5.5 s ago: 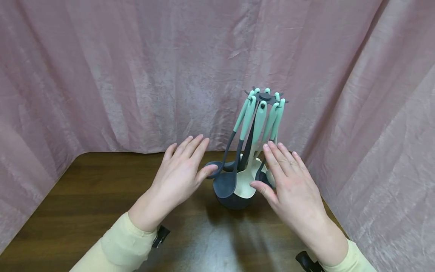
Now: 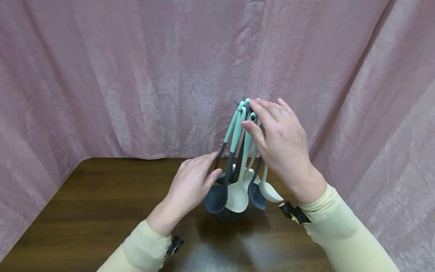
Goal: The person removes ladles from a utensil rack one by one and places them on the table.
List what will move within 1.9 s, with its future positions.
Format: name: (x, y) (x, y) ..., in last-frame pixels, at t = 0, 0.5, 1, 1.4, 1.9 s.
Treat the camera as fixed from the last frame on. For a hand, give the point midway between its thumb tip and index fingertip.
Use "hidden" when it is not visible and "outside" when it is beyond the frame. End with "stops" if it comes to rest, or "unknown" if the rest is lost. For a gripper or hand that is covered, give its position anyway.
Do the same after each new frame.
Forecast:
left hand: (217, 162) (217, 167) (217, 169) stops

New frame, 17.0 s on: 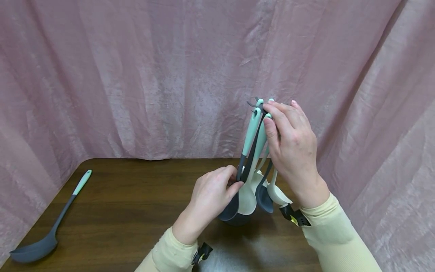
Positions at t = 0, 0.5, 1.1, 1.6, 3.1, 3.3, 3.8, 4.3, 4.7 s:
gray ladle with mint handle: (241, 167) (241, 167) (239, 167) (240, 167) (236, 164) (235, 163) (233, 163) (228, 159) (221, 155)
left hand: (238, 182) (238, 181) (236, 181) (236, 181) (233, 178) (232, 178) (231, 178) (225, 174) (219, 173)

